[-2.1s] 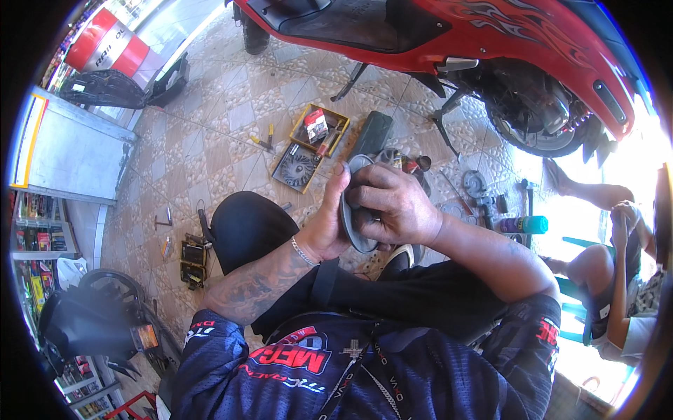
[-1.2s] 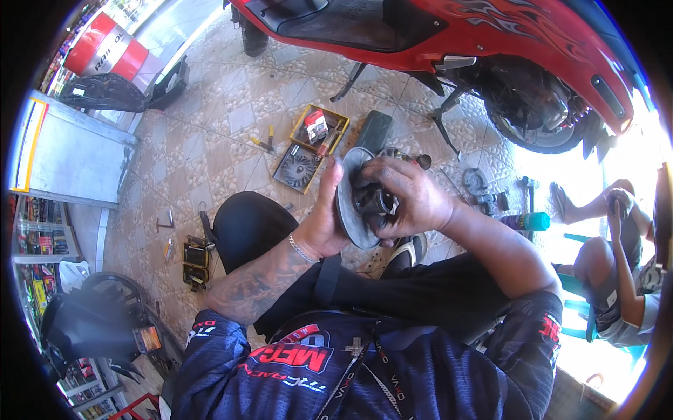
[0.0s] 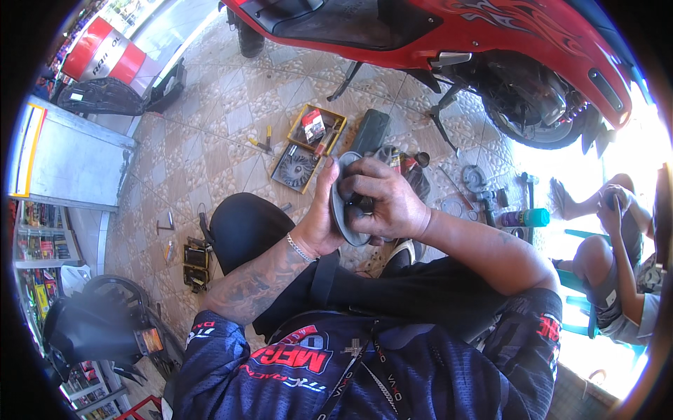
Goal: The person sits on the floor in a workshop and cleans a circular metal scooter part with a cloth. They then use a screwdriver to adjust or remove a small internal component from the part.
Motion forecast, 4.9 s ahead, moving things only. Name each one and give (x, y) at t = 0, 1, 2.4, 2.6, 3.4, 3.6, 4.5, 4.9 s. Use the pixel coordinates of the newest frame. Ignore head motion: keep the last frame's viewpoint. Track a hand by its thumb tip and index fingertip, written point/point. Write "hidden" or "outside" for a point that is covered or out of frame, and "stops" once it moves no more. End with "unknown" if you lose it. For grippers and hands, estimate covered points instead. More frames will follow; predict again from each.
round metal pulley with hub: (351, 198) (353, 191) (337, 195) stops
left hand: (320, 156)/(372, 165) (303, 151)/(371, 154) (298, 174)/(355, 160) (295, 170)/(352, 157) (298, 167)/(351, 155) (297, 167)/(349, 155) (301, 184)/(345, 161) (295, 178)/(345, 155)
right hand: (353, 217)/(346, 191) (381, 212)/(368, 168) (342, 213)/(345, 169) (339, 203)/(344, 172) (335, 201)/(340, 168) (335, 200)/(340, 168) (337, 201)/(339, 168) (334, 195)/(336, 167)

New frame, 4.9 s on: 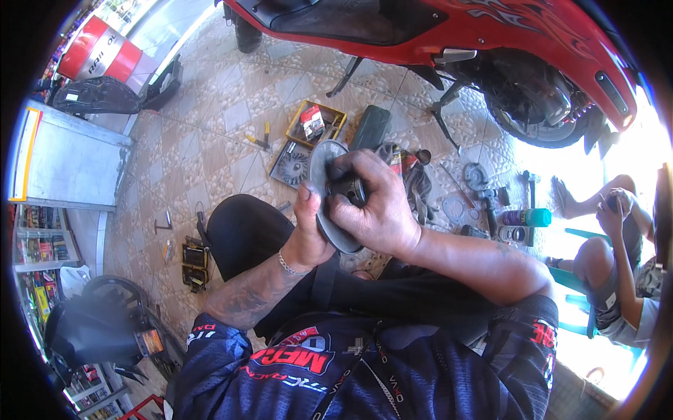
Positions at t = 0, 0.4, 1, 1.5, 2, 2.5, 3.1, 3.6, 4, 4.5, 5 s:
round metal pulley with hub: (336, 194) (343, 199) (353, 200) (356, 206) (362, 212) (361, 213) (357, 208) (356, 205) (358, 203) (353, 197) (356, 185)
left hand: (295, 183)/(347, 157) (309, 178)/(354, 159) (329, 184)/(368, 164) (333, 184)/(371, 164) (336, 183)/(377, 174) (333, 184)/(374, 169) (329, 173)/(376, 168) (325, 166)/(376, 171) (324, 164)/(376, 170) (306, 163)/(370, 169) (308, 152)/(371, 162)
right hand: (336, 200)/(338, 170) (336, 197)/(342, 174) (351, 200)/(353, 184) (363, 220)/(354, 190) (385, 232)/(357, 197) (384, 236)/(357, 210) (370, 235)/(352, 210) (365, 230)/(353, 210) (364, 227)/(354, 210) (463, 152)/(463, 132) (459, 201)/(461, 191)

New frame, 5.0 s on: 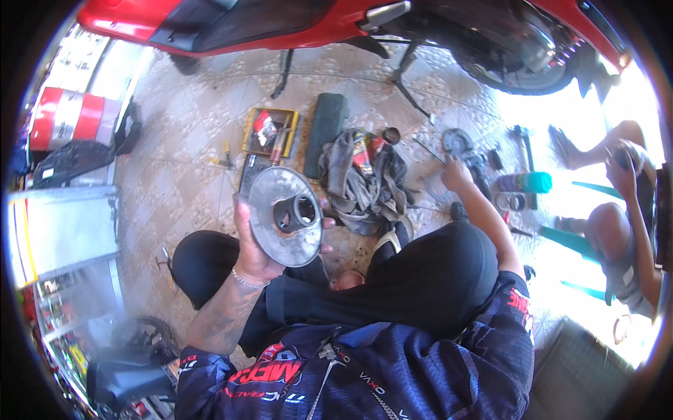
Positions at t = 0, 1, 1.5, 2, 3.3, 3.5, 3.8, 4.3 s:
round metal pulley with hub: (286, 215) (261, 226) (237, 246) (245, 251) (367, 277) (363, 274) stops
long screwdriver with orange-red handle: (435, 155) (254, 171) (211, 205) (219, 229) (396, 194) (396, 199) (415, 192) (425, 208)
left hand: (225, 198)/(301, 181) (196, 209)/(271, 174) (183, 225)/(241, 191) (194, 225)/(251, 196) (347, 338)/(367, 235) (342, 337)/(371, 244) (340, 340)/(375, 250) (348, 340)/(355, 258)
right hand: (445, 172)/(446, 161) (295, 248)/(272, 202) (257, 270)/(235, 221) (265, 268)/(240, 237) (371, 292)/(380, 250) (368, 292)/(387, 253) (365, 286)/(396, 246) (360, 283)/(396, 237)

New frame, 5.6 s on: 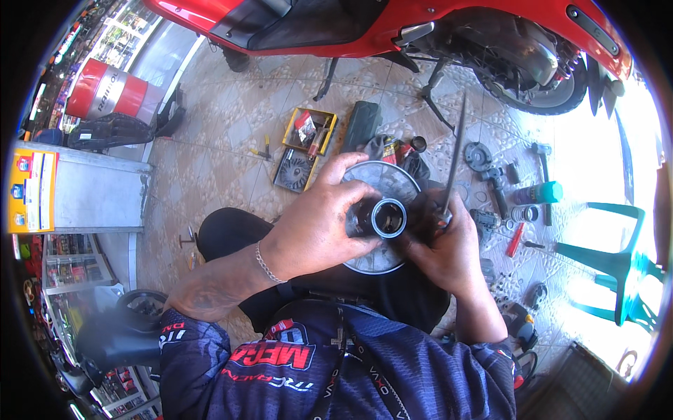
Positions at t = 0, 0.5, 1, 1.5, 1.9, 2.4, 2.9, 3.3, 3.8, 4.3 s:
long screwdriver with orange-red handle: (452, 176) (467, 168) (477, 162) (479, 161) (478, 160) (479, 161) (479, 159) (473, 161) (477, 159) (477, 153)
left hand: (375, 244)/(379, 200) (372, 243)/(381, 198) (371, 244)/(377, 200) (370, 245)/(373, 203) (370, 244)/(372, 205) (362, 247)/(362, 214) (372, 247)/(378, 207) (370, 246)/(377, 203) stops
right hand: (398, 237)/(421, 203) (406, 236)/(426, 196) (411, 233)/(432, 193) (410, 231)/(434, 192) (413, 233)/(435, 192) (418, 233)/(438, 191) (420, 233)/(439, 191) (416, 230)/(433, 191) (417, 232)/(434, 188) (422, 230)/(438, 185)

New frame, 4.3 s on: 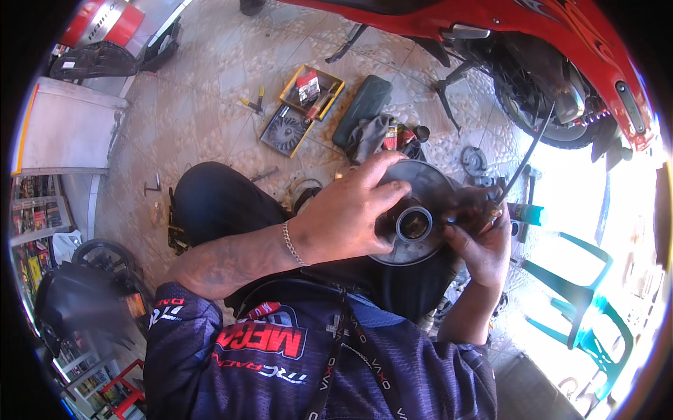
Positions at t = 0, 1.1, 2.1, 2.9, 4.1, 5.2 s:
long screwdriver with orange-red handle: (516, 174) (516, 165) (570, 211) (507, 149) (429, 171) (434, 173)
left hand: (387, 234)/(405, 190) (383, 236)/(396, 185) (386, 233)/(396, 192) (385, 233)/(392, 194) (387, 237)/(388, 199) (387, 238)/(393, 201)
right hand: (446, 232)/(469, 191) (450, 225)/(470, 185) (628, 215)/(627, 222) (543, 116)/(520, 127) (453, 183)/(462, 101) (474, 167)/(458, 102)

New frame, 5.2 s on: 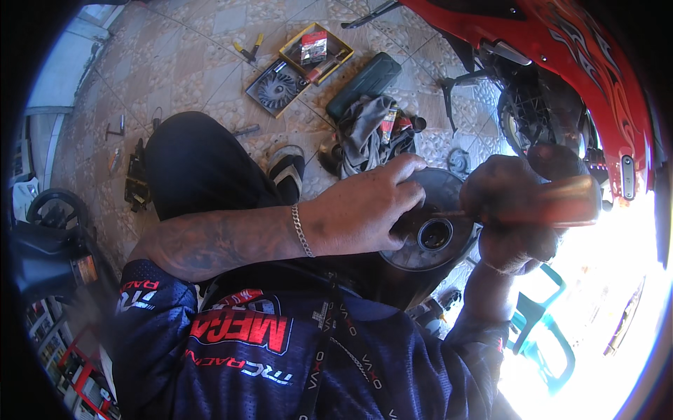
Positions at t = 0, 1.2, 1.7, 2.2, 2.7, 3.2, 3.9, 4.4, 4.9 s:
round metal pulley with hub: (429, 220) (428, 219) (427, 219) (427, 219) (426, 219) (426, 224) (427, 236) (417, 251) (408, 256)
long screwdriver with orange-red handle: (503, 211) (498, 229) (502, 172) (480, 152) (470, 153) (471, 153) (470, 165) (467, 186) (494, 201)
left hand: (395, 237)/(412, 202) (394, 237)/(410, 198) (395, 235)/(408, 198) (395, 235)/(409, 196) (395, 237)/(409, 195) (396, 242)/(413, 197) (403, 253)/(422, 205) (404, 246)/(448, 198) (397, 243)/(444, 211)
right hand: (549, 227)/(539, 152) (556, 256)/(528, 201) (541, 153)/(516, 134) (492, 129)/(487, 115) (487, 133)/(474, 128) (483, 139)/(470, 128) (488, 149)/(467, 142) (496, 169)/(479, 152) (514, 184)/(493, 164)

